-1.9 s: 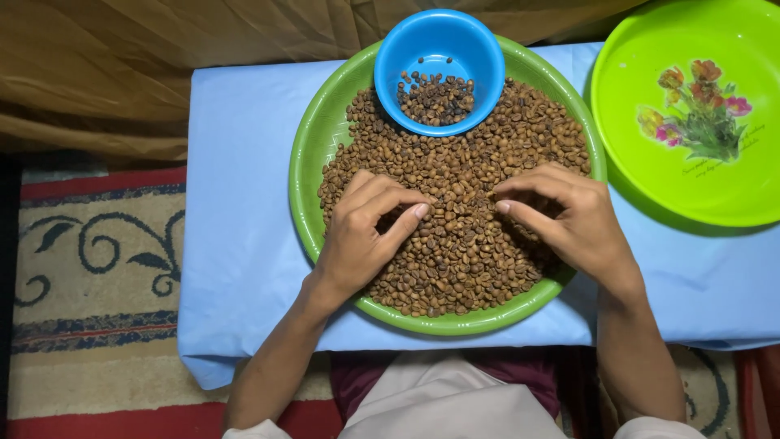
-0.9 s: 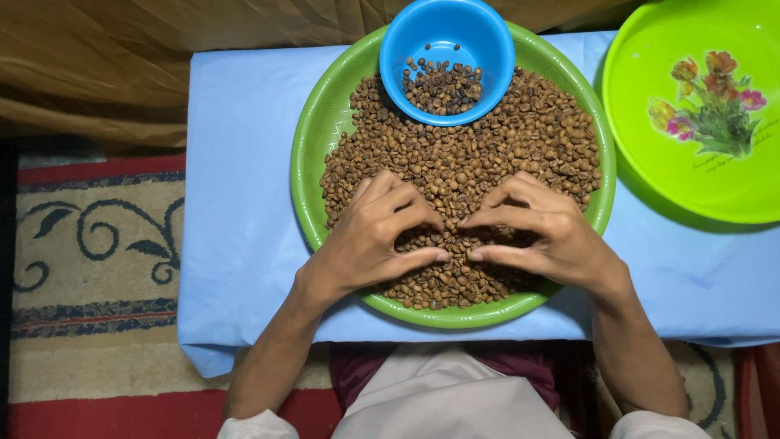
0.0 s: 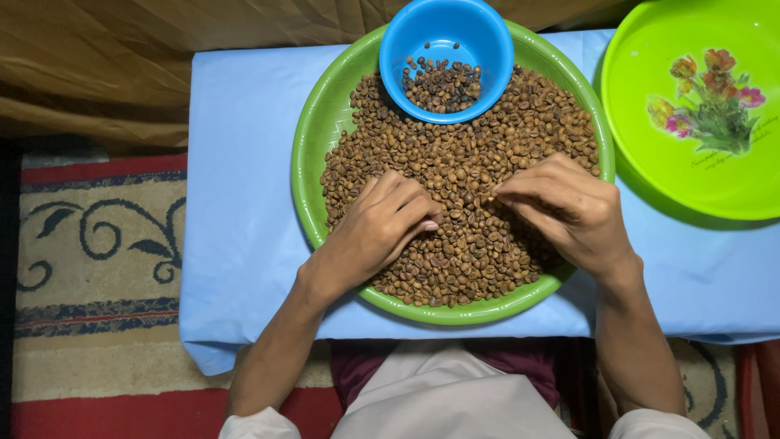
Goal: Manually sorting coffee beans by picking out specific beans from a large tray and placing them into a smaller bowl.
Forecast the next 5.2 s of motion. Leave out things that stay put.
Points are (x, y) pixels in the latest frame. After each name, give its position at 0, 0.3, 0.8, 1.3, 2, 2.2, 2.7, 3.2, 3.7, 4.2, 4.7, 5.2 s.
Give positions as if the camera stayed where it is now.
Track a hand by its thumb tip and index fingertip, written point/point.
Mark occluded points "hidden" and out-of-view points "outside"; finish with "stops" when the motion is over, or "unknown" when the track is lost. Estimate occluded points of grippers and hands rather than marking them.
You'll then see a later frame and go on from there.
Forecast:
left hand: (435, 222)/(437, 217) (434, 218)/(438, 211) (433, 215)/(444, 204) (438, 226)/(443, 214) (428, 211)/(435, 200) (419, 197)/(427, 190) (423, 211)/(432, 195) (437, 217)/(436, 188) (423, 212)/(430, 184) (418, 209)/(426, 191) (431, 225)/(433, 216) (416, 213)/(432, 203)
right hand: (506, 203)/(497, 191) (505, 198)/(496, 191) (490, 217)/(484, 207) (487, 227)/(481, 218) (476, 219)/(467, 209) (496, 196)/(491, 187) (457, 230)/(456, 209) (475, 221)/(472, 210) (468, 231)/(471, 214) (489, 203)/(482, 198) (483, 214)/(477, 203) (451, 257)/(444, 242)

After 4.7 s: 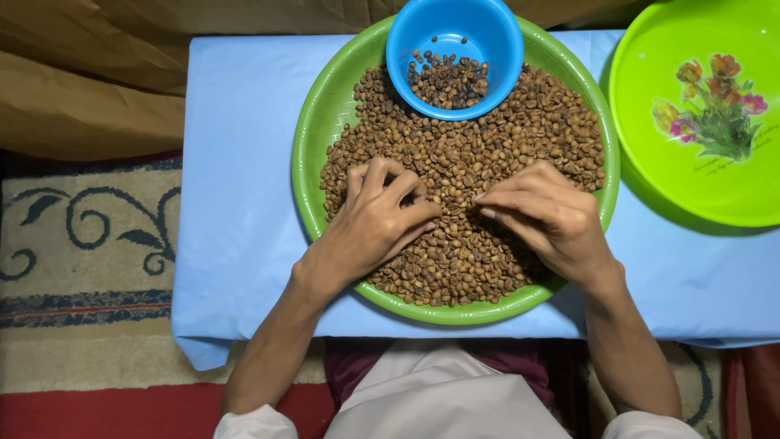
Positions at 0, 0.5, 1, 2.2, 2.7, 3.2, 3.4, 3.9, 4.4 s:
left hand: (434, 221)/(436, 213) (419, 209)/(436, 199) (405, 226)/(397, 216) (417, 218)/(423, 190) (401, 194)/(410, 186) (409, 196)/(418, 184) (405, 195)/(422, 187) (416, 203)/(424, 187) (416, 206)/(422, 192)
right hand: (487, 211)/(482, 200) (453, 255)/(446, 239) (448, 243)/(452, 224) (437, 209)/(429, 188) (486, 187)/(478, 183) (481, 192)/(475, 184) (486, 185)/(474, 173) (461, 188)/(469, 175) (494, 178)/(490, 176)

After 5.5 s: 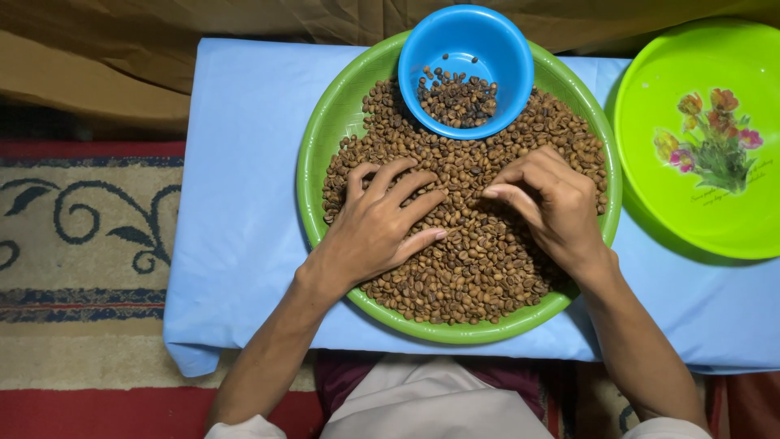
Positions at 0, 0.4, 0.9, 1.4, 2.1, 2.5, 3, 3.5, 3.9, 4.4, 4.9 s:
left hand: (443, 232)/(442, 193) (421, 197)/(429, 175) (422, 167)/(430, 149) (425, 170)/(430, 159) (396, 176)/(412, 175) (390, 175)/(412, 166) (399, 170)/(413, 161) (410, 196)/(421, 163) (399, 171)/(406, 158) (404, 189)/(405, 183) (407, 181)/(410, 175)
right hand: (487, 188)/(494, 185) (470, 213)/(476, 214) (471, 203)/(476, 205) (480, 128)/(474, 105) (467, 190)/(460, 180) (471, 188)/(455, 180) (467, 186)/(446, 178) (468, 193)/(450, 177) (463, 188)/(446, 170) (458, 177)/(449, 154) (449, 184)/(442, 172)

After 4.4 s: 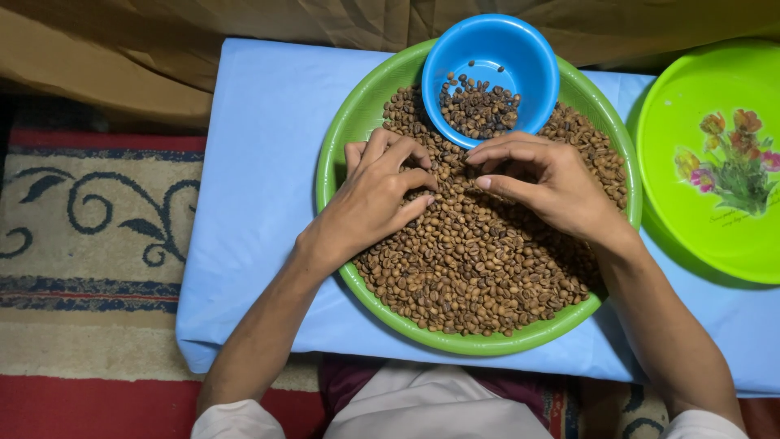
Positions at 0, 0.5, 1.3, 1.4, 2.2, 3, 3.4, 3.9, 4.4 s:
left hand: (426, 194)/(427, 189) (432, 186)/(434, 181) (442, 205)/(448, 186) (443, 207)/(450, 183) (444, 207)/(449, 184) (472, 120)/(459, 121) (435, 155)/(438, 143) (422, 179)/(425, 164) (432, 184)/(435, 166)
right hand: (481, 185)/(473, 163) (472, 191)/(465, 179) (479, 208)/(472, 191) (481, 209)/(476, 186) (478, 212)/(475, 189) (511, 160)/(508, 153) (474, 185)/(464, 177) (460, 185)/(459, 176) (499, 177)/(493, 160)

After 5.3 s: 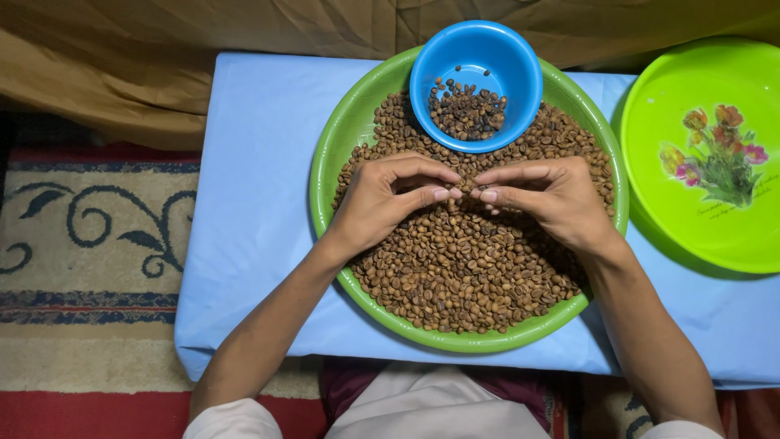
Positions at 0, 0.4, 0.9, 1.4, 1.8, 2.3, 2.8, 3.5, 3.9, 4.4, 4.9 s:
left hand: (447, 193)/(455, 179) (430, 175)/(433, 171) (418, 173)/(435, 149) (401, 172)/(414, 160) (413, 183)/(419, 176) (427, 187)/(437, 182) (437, 208)/(444, 194) (448, 229)/(457, 209) (430, 205)/(442, 196) (436, 214)/(439, 205) (446, 238)/(458, 228)
right hand: (490, 199)/(485, 179) (503, 133)/(504, 125) (454, 190)/(450, 164) (470, 181)/(459, 170) (448, 185)/(430, 171) (509, 178)/(498, 165) (502, 195)/(488, 185) (489, 224)/(481, 197) (505, 210)/(494, 199) (496, 214)/(484, 201) (486, 212)/(481, 199)

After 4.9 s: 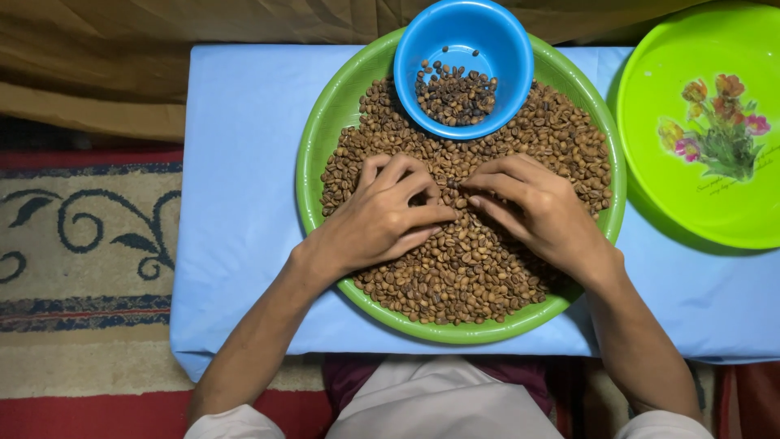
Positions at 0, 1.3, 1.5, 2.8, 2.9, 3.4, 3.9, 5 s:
left hand: (436, 226)/(449, 216) (428, 209)/(439, 199) (431, 215)/(440, 203) (434, 224)/(442, 210) (435, 215)/(446, 202) (410, 171)/(423, 165) (412, 177)/(423, 167) (431, 221)/(433, 197)
right hand: (477, 199)/(472, 186) (478, 212)/(474, 201) (474, 213)/(473, 205) (482, 216)/(475, 215) (481, 212)/(478, 204) (556, 133)/(539, 173) (489, 119)/(488, 89) (478, 212)/(471, 184)

